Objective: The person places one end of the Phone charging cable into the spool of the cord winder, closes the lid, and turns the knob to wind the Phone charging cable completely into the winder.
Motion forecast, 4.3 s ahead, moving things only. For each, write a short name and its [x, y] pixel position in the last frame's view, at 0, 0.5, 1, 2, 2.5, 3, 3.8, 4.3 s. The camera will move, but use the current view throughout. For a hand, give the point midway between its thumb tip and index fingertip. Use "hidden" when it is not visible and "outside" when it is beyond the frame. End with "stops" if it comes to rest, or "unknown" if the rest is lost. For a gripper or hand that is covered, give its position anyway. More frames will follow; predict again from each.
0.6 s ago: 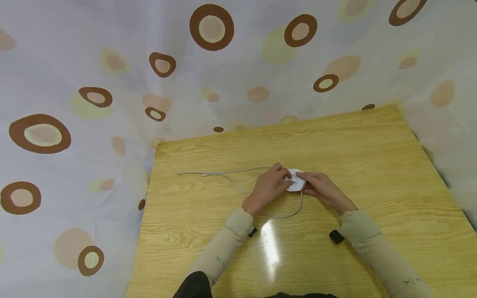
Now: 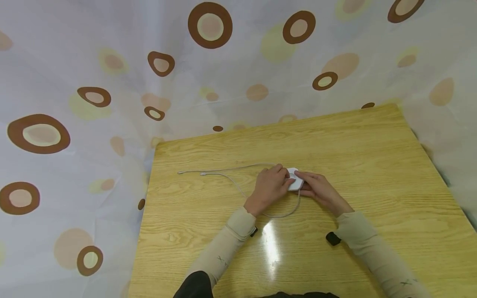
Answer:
grey phone charging cable: [295, 209] [293, 202] [293, 200] [291, 196] stops

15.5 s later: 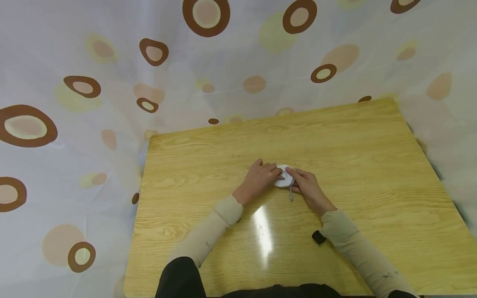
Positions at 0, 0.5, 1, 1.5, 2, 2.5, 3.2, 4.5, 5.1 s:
grey phone charging cable: [291, 194] [292, 192] [290, 193] [287, 190] [275, 189] [266, 187] [294, 171] hidden hidden
left hand: [285, 174] [285, 175] [285, 175] [280, 172] stops

